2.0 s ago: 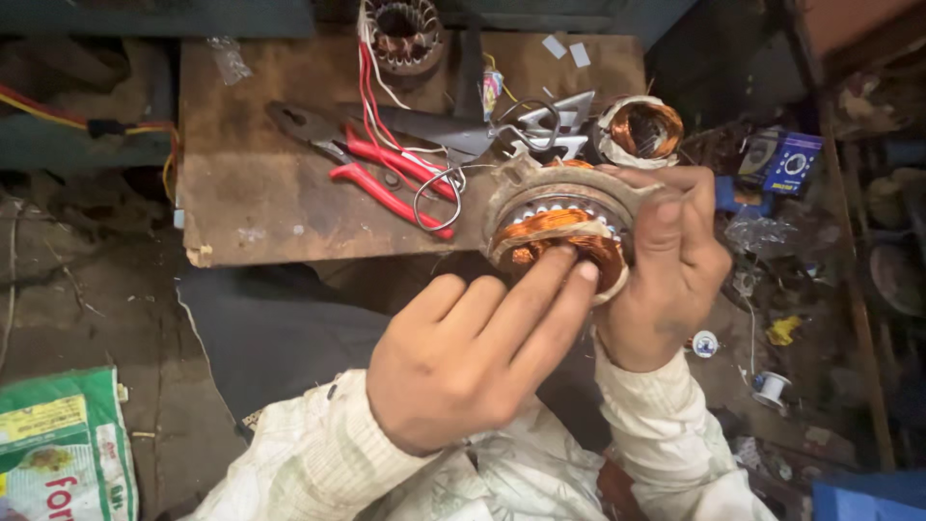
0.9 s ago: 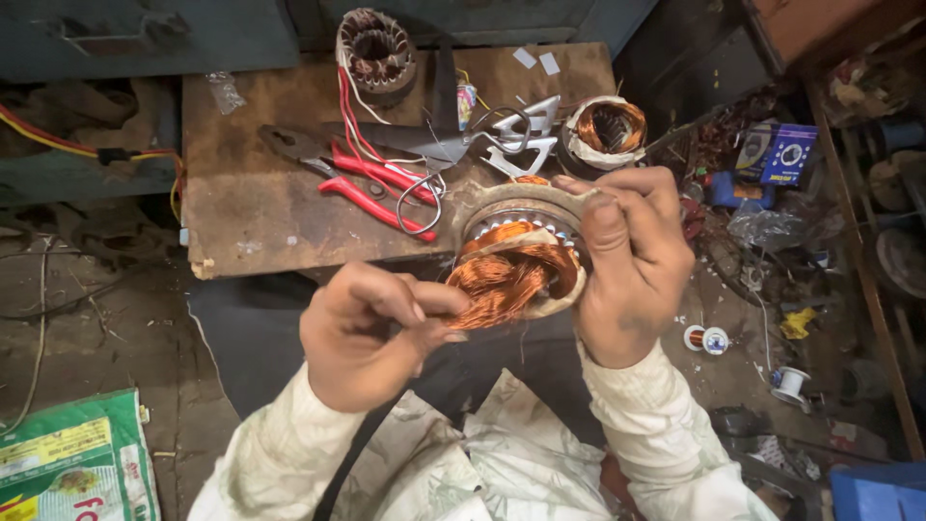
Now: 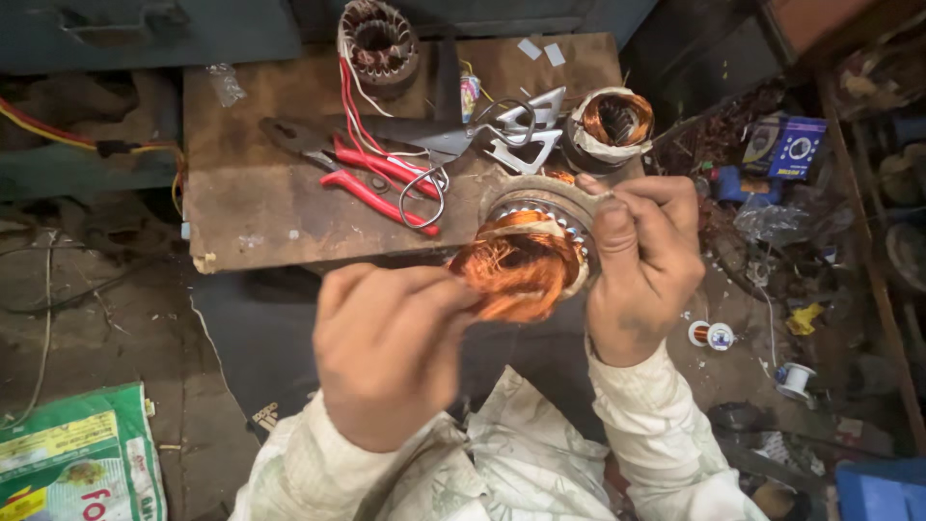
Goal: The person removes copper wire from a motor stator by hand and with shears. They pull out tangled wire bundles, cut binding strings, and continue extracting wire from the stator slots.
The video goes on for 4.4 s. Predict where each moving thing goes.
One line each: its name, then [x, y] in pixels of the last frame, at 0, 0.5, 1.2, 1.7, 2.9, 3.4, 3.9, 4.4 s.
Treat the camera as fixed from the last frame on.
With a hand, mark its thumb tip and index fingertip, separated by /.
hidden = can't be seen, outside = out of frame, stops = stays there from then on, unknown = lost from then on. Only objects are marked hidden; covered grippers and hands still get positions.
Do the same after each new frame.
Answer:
tangled copper wire bundle: [506, 278] [412, 318] [436, 294] [422, 293] [396, 278] [408, 281] [412, 284] [423, 291]
left hand: [456, 315]/[461, 297] [372, 320]/[350, 305] [513, 276]/[395, 218] [384, 310]/[426, 243] [489, 245]/[485, 221] [509, 312]/[496, 305] [454, 387]/[437, 391] [530, 398]/[493, 319]
right hand: [605, 202]/[592, 207] [602, 214]/[592, 216] [598, 237]/[583, 245] [635, 211]/[599, 239] [608, 218]/[591, 233] [610, 229]/[598, 233] [623, 220]/[598, 240] [619, 229]/[606, 233]

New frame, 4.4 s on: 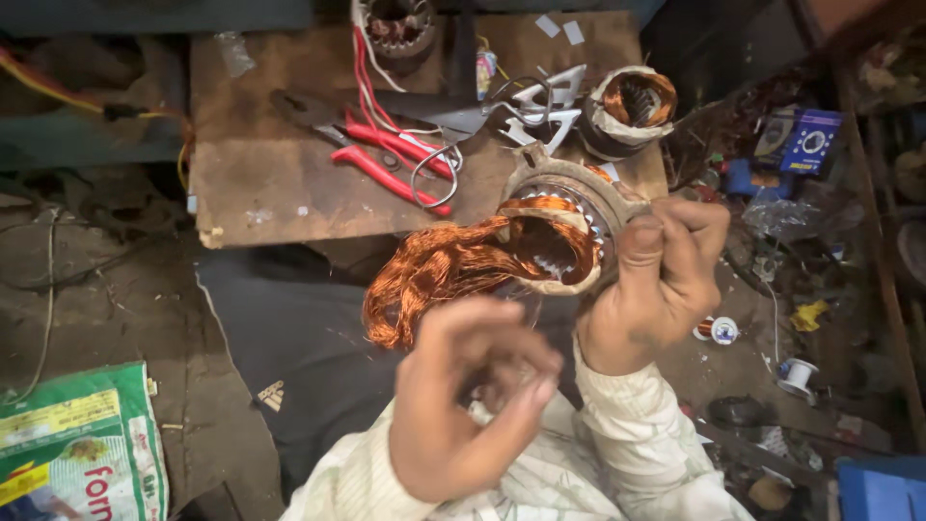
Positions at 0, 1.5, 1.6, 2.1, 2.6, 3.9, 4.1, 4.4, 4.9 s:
motor stator with metal mounting flange: [561, 224] [577, 245] [573, 244] [594, 245] [591, 237] [501, 236] [447, 225] [397, 195] [397, 196]
tangled copper wire bundle: [431, 275] [434, 322] [429, 319] [451, 329] [442, 313] [421, 342] [431, 332] [411, 304] [420, 322]
left hand: [540, 389]/[505, 307] [543, 357]/[551, 294] [539, 343]/[545, 288] [546, 395]/[540, 360] [480, 496]/[480, 499] [382, 332]/[359, 298] [430, 282]/[418, 264] [395, 257]/[383, 247] [416, 286]/[406, 279]
right hand: [641, 216]/[624, 220] [688, 277]/[637, 246] [691, 281]/[636, 250] [717, 273]/[665, 250] [695, 273]/[651, 250] [557, 238]/[551, 208] [471, 205]/[461, 184] [409, 162]/[416, 151] [423, 145]/[418, 154]

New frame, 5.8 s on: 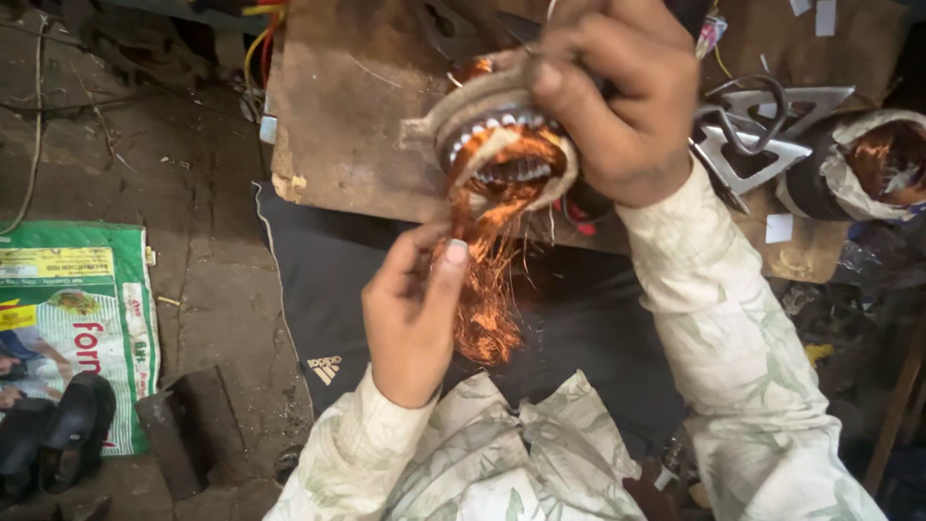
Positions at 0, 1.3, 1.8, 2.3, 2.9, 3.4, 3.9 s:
motor stator with metal mounting flange: [498, 137] [426, 118] stops
tangled copper wire bundle: [486, 289] [482, 280] [485, 278] [489, 279] [466, 284] [479, 287] [478, 287]
left hand: [458, 250]/[457, 228] [460, 235]/[448, 217] [451, 223]/[443, 207] [449, 202]/[443, 202] [425, 200]/[430, 194] [448, 194]/[451, 206] [452, 183]/[452, 205]
right hand: [540, 75]/[547, 80] [482, 195]/[488, 205] [468, 199]/[492, 199] [464, 196]/[469, 204] [481, 206]/[487, 215] [492, 195]/[493, 199] [490, 196]/[487, 194]

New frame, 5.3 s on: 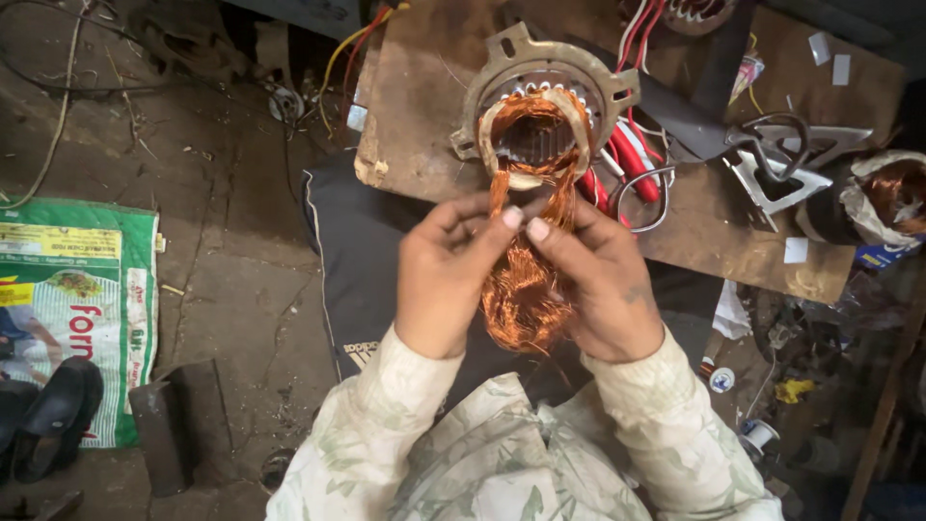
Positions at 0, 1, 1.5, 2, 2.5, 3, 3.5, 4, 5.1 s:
left hand: [506, 221]/[502, 201] [467, 245]/[512, 268] [430, 233]/[473, 264] [446, 265]/[475, 295] [511, 317]/[516, 266] [413, 364]/[437, 369] [454, 453]/[470, 466] [451, 480]/[428, 429] [539, 468]/[543, 408]
right hand: [543, 233]/[529, 210] [582, 286]/[554, 271] [628, 273]/[584, 249] [596, 288]/[575, 264] [584, 334]/[577, 265] [625, 343]/[585, 337] [561, 372]/[540, 373] [845, 332]/[788, 352] [920, 375]/[860, 375]

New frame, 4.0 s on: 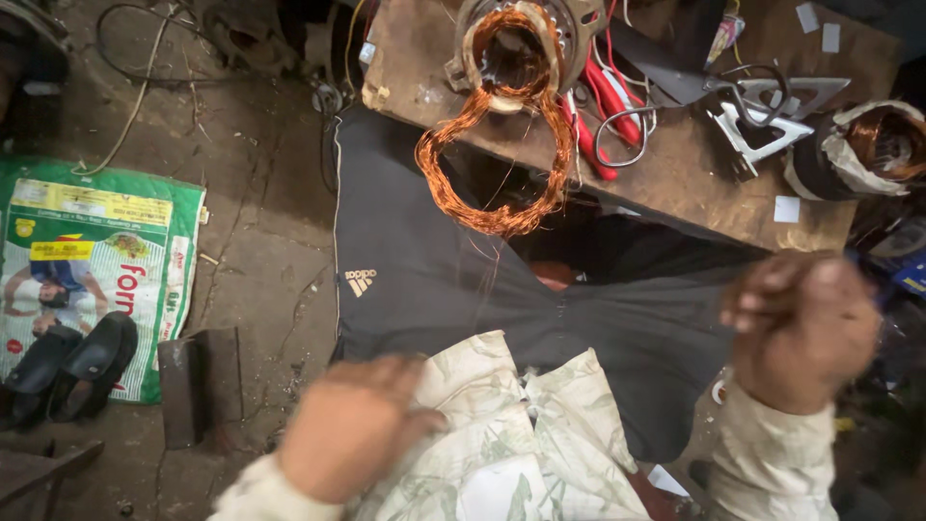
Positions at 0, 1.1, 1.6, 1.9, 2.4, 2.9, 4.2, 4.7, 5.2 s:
left hand: [441, 423]/[423, 373] [513, 370]/[519, 315] [612, 396]/[610, 389] [617, 408]/[612, 399] [525, 257]/[511, 207] [483, 236]/[490, 194] [462, 258]/[474, 242] [480, 244]/[483, 214] [452, 242]/[461, 216]
right hand: [826, 266]/[776, 297] outside/[874, 348] [747, 263]/[806, 237] [550, 241]/[588, 168] [668, 220]/[706, 187] [533, 247]/[503, 176] [524, 235]/[515, 211] [511, 228]/[518, 197] [499, 256]/[510, 226]

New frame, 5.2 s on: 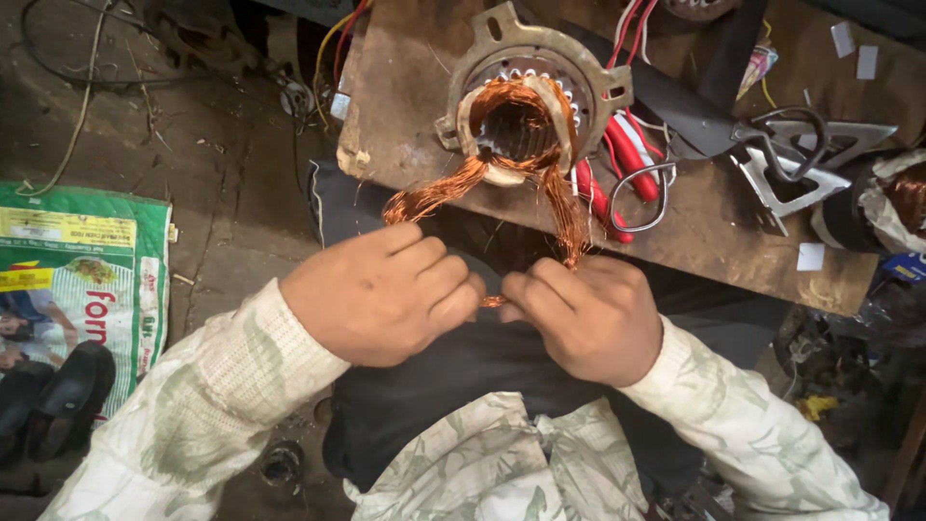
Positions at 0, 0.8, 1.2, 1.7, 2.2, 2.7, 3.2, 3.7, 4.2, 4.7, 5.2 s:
motor stator with metal mounting flange: [527, 104] [510, 111] [489, 165] [478, 406] [459, 407] [479, 367] [530, 369] [533, 381] [518, 381] [502, 364] [518, 297]
tangled copper wire bundle: [493, 297] [502, 293] [505, 261] hidden hidden hidden [450, 241] [409, 255] [404, 266] hidden hidden
left hand: [452, 309]/[462, 281] [466, 158]/[405, 76] [445, 151]/[441, 85] [468, 332]/[405, 285] [455, 342]/[453, 311] [480, 314]/[458, 276] [513, 308]/[489, 302] [519, 330]/[503, 314] [506, 327]/[491, 313] [503, 324]/[478, 282] [530, 267]/[522, 213]
right hand: [504, 314]/[516, 285] [618, 127]/[650, 57] [553, 229]/[552, 188] [475, 477]/[466, 495] outside [571, 468]/[576, 464] [608, 379]/[637, 321] [586, 352]/[575, 298] [564, 339]/[550, 303] [574, 337]/[562, 310] [660, 178]/[663, 146]

